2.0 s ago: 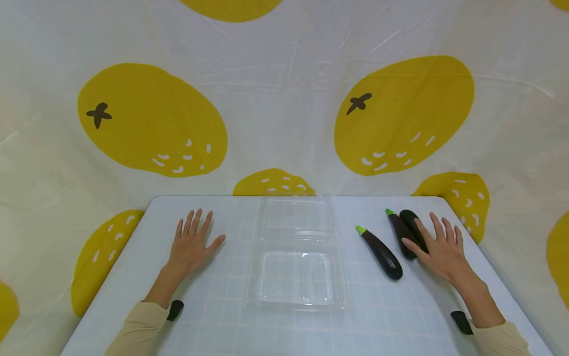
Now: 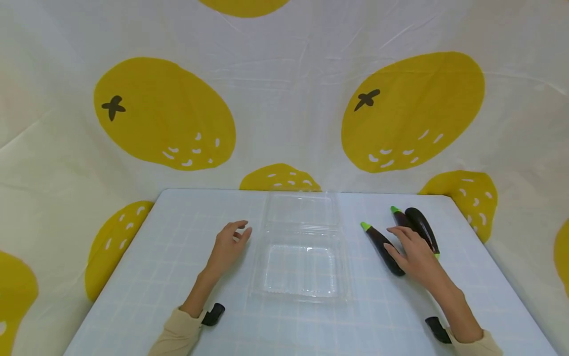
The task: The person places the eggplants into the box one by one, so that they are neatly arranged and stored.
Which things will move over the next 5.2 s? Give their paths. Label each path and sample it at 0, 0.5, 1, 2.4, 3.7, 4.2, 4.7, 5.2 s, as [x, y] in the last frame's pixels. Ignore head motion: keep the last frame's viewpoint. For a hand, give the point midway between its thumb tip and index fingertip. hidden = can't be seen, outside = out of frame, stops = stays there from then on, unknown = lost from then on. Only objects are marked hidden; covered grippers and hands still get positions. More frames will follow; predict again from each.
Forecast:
dark purple eggplant with green stem: [384, 249] [384, 249] [386, 249] [377, 237] [345, 236] [326, 243] [309, 256] [305, 268]
left hand: [247, 228] [257, 233] [261, 236] stops
right hand: [389, 241] [382, 247] [381, 249] [382, 242] [348, 240] [329, 249] [313, 261] [309, 273]

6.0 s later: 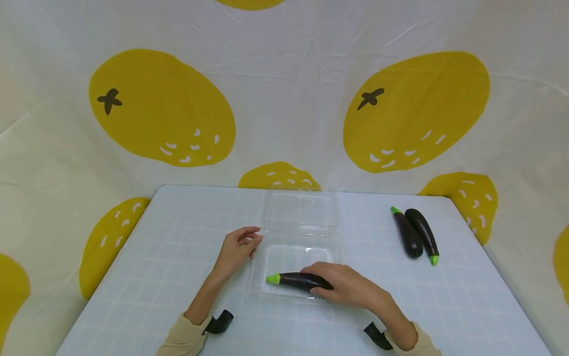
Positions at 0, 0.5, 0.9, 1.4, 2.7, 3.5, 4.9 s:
right hand: [305, 286] [305, 289] [315, 278] [332, 259] [370, 239] [389, 234] [408, 234]

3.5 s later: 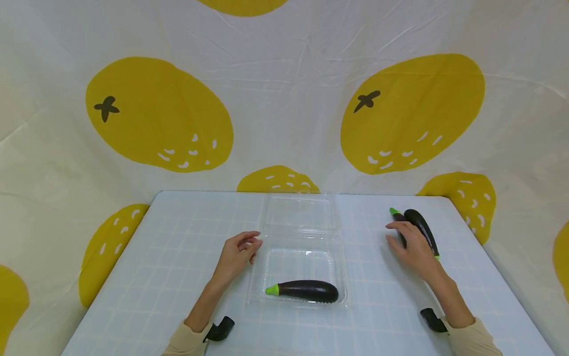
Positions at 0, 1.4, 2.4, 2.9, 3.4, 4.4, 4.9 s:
dark purple eggplant with green stem: [405, 232] [406, 231] [398, 228] [394, 227] [386, 226] [357, 230] [340, 234]
right hand: [389, 235] [407, 235] [405, 235] [400, 235] [392, 233] [363, 236] [346, 241]

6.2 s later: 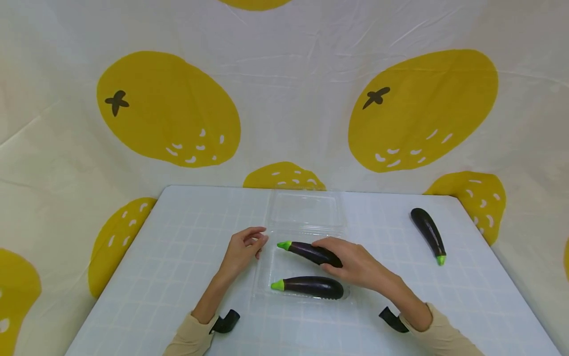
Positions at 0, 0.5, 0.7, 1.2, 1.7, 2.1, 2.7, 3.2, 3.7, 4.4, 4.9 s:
dark purple eggplant with green stem: [311, 252] [308, 260] [308, 262] [308, 266] stops
right hand: [317, 258] [313, 265] [314, 266] [314, 269] [314, 270] [320, 265] [335, 255] [353, 248] [371, 243] [398, 237] [414, 235]

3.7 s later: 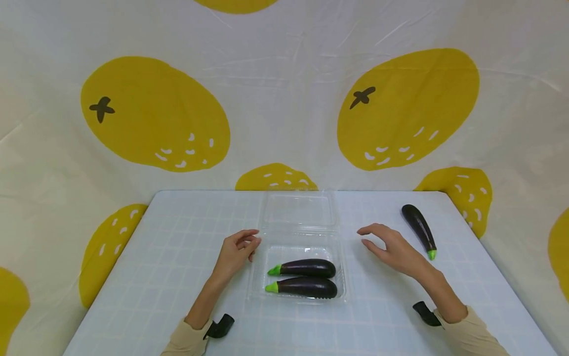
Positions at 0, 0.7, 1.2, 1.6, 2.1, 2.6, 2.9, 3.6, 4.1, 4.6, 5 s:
dark purple eggplant with green stem: [421, 228] [421, 228] [421, 228] [421, 228] [420, 229] [416, 229] [413, 228] [409, 228] stops
right hand: [363, 241] [389, 234] [404, 232] [415, 230] [420, 230] [421, 231] [419, 234] [411, 235] [410, 234] stops

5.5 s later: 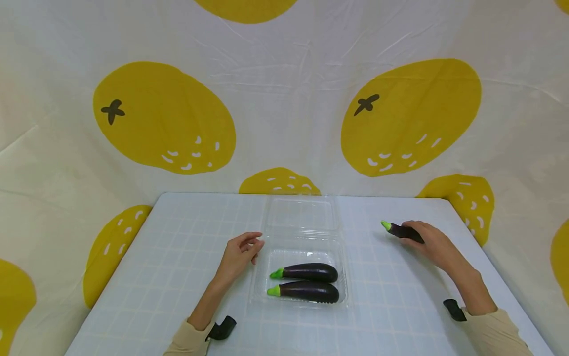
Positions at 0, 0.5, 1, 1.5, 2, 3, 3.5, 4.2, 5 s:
dark purple eggplant with green stem: [405, 233] [400, 235] [391, 236] [380, 236] [366, 236] [330, 239] [316, 245] [309, 250] [305, 251]
right hand: [405, 237] [398, 238] [387, 239] [377, 240] [362, 241] [324, 246] [311, 252] [303, 256] [299, 256]

